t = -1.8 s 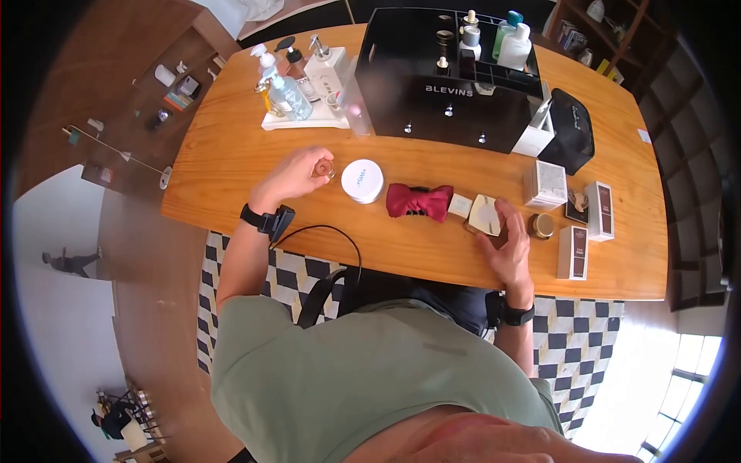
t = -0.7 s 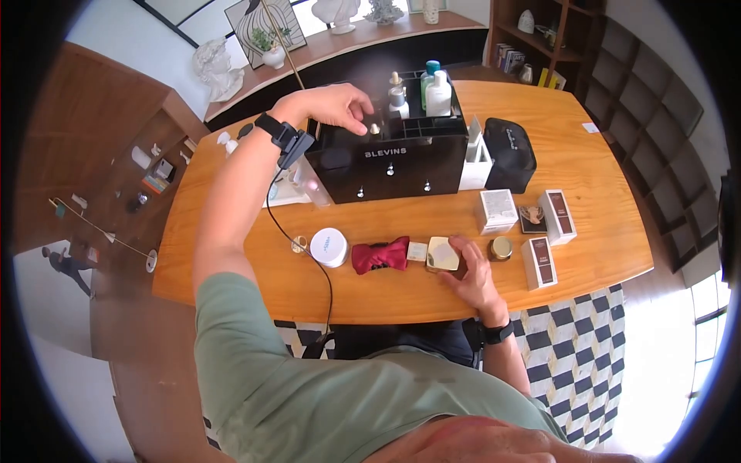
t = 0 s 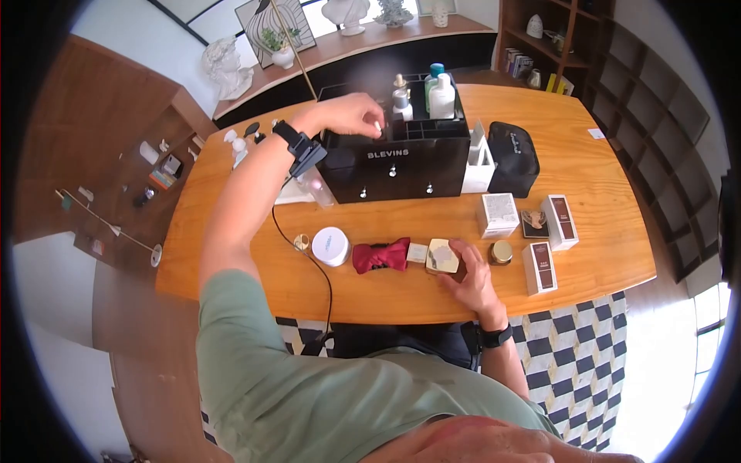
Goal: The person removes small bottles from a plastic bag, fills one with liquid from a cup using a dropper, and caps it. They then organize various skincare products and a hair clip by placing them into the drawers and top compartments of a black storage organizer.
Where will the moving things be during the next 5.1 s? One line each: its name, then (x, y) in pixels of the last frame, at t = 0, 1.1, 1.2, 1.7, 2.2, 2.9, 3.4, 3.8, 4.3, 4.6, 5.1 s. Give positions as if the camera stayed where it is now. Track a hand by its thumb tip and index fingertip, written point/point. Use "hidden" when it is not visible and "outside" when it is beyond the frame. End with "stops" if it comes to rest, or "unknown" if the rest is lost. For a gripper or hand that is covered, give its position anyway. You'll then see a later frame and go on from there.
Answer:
small dark dropper bottle: (379, 128) (281, 245) (284, 246) stops
small amber bottle with shiny cap: (381, 107) (381, 107) (381, 107) (381, 107) (381, 107) (378, 101) (303, 105) (288, 277) (289, 271) stops
square jar with gold lid: (442, 256) (439, 256) (439, 257) (439, 256) (440, 257) (441, 258) (440, 257) (438, 258) (440, 273) stops
left hand: (376, 135)/(376, 129) (275, 246)/(275, 240) (278, 247)/(279, 241) (283, 249)/(280, 240) (334, 110)/(334, 102) (379, 116)/(378, 105) (299, 116)/(300, 103) (287, 286)/(285, 276) (290, 279)/(287, 270) (287, 276)/(282, 269) (275, 262)/(265, 250)
right hand: (445, 276)/(453, 244) (442, 274)/(449, 241) (442, 275)/(449, 242) (443, 275)/(450, 242) (443, 276)/(451, 244) (441, 278)/(452, 245) (442, 278)/(450, 246) (442, 276)/(448, 244) (445, 296)/(447, 256) stops

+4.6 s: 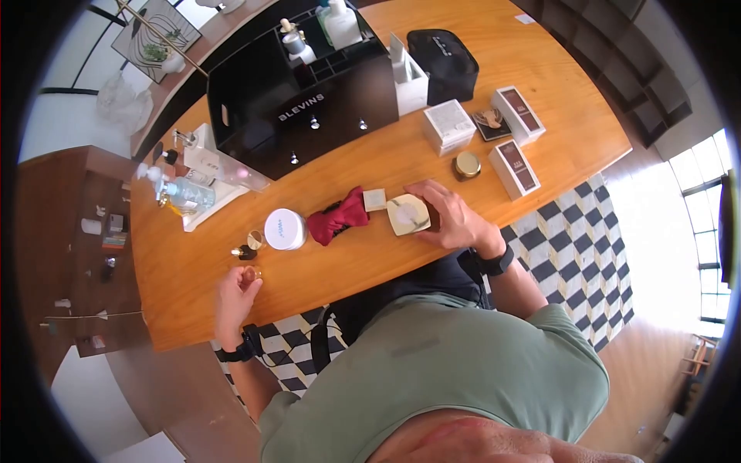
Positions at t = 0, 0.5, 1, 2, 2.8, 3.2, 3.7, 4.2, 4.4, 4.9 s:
small white bottle with silver cap: (299, 47) (299, 47) (299, 47) (297, 41) (389, 147) stops
square dropper bottle with gold top: (287, 28) (287, 28) (287, 28) (287, 28) (287, 28) (287, 28) (287, 28) (292, 32) (292, 34) (275, 12)
left hand: (257, 281)/(249, 276) (237, 277)/(222, 269) (253, 115)/(243, 106) (293, 34)/(282, 29) (391, 144)/(381, 131) (400, 144)/(388, 134) (363, 91)/(347, 84) (296, 26)/(284, 18) (294, 27)/(284, 28) outside

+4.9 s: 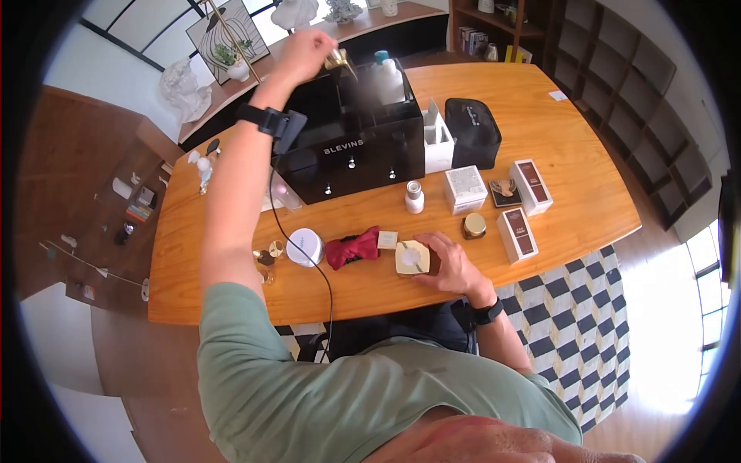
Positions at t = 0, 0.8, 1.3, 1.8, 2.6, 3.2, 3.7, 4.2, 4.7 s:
square dropper bottle with gold top: (339, 61) (378, 193) (385, 196) stops
white lotion bottle: (389, 82) (389, 82) (389, 82) (389, 82) (388, 82) (332, 145) (354, 202) stops
left hand: (335, 45)/(331, 46) (378, 176)/(373, 176) (388, 190)/(383, 190) (381, 131)/(370, 128) (387, 69)/(386, 59) (315, 131)/(319, 115) (350, 195)/(352, 183) (356, 199)/(354, 177) (387, 63)/(387, 49)

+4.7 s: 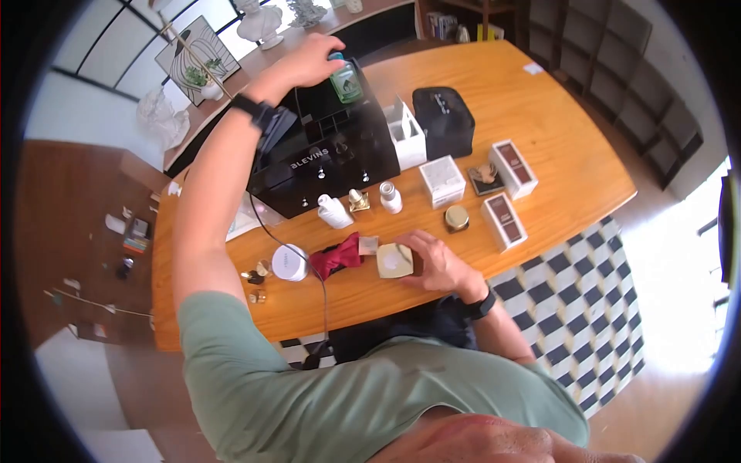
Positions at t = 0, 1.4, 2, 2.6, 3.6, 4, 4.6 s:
green bottle with teal cap: (344, 79) (294, 220) (305, 219) stops
left hand: (341, 66)/(339, 50) (283, 213)/(287, 199) (297, 214)/(297, 198) (309, 123)/(305, 111) (266, 223)/(264, 214) (279, 226)/(277, 215) (267, 238)/(263, 223)

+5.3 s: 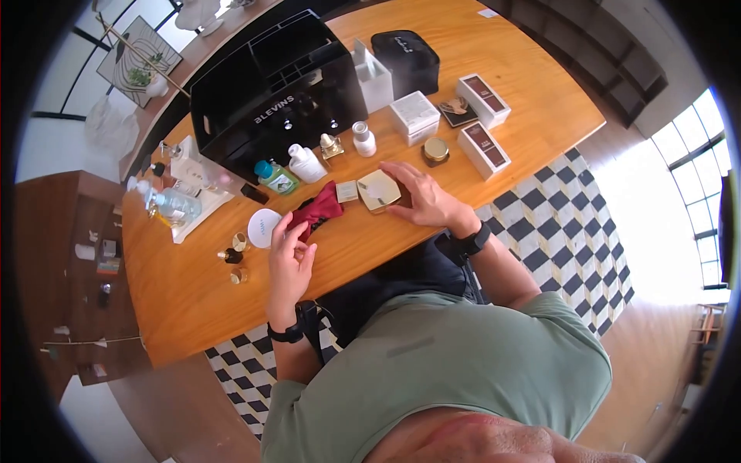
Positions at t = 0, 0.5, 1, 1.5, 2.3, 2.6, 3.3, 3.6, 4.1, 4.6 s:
left hand: (313, 246)/(306, 224) (322, 243)/(303, 218) (309, 227)/(298, 200) (215, 202)/(213, 202) (251, 201)/(247, 203) (262, 204)/(254, 201) (264, 205)/(258, 209) (269, 206)/(265, 207) stops
right hand: (392, 210)/(384, 163) (390, 214)/(379, 167) (390, 210)/(379, 166) (391, 213)/(378, 166) (383, 207)/(382, 160) (406, 187)/(409, 158) (474, 154)/(489, 134) stops

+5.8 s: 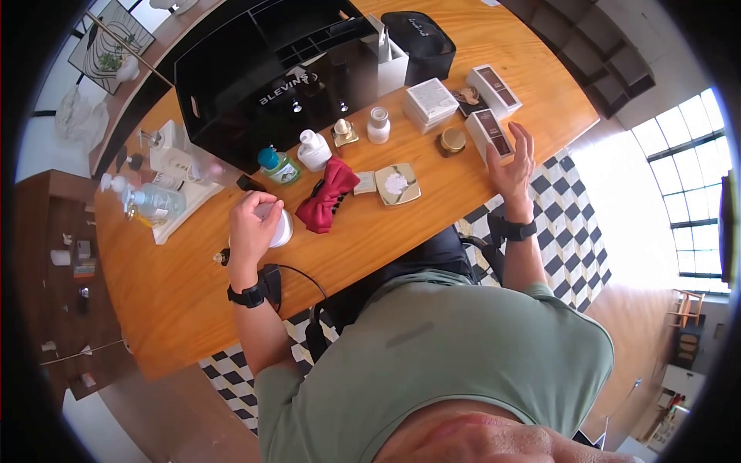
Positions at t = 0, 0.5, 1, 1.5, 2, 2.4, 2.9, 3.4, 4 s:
black square compact with picture lid: (468, 101) (468, 101) (468, 101) (468, 101) (468, 101) (468, 101) (461, 98) (457, 89) (469, 76)
right hand: (492, 145)/(511, 124) (517, 127)/(538, 100) outside outside (624, 415)/(652, 415) (472, 81)/(467, 69) (475, 107)/(454, 91) (472, 106)/(454, 84) (479, 91)/(461, 63)

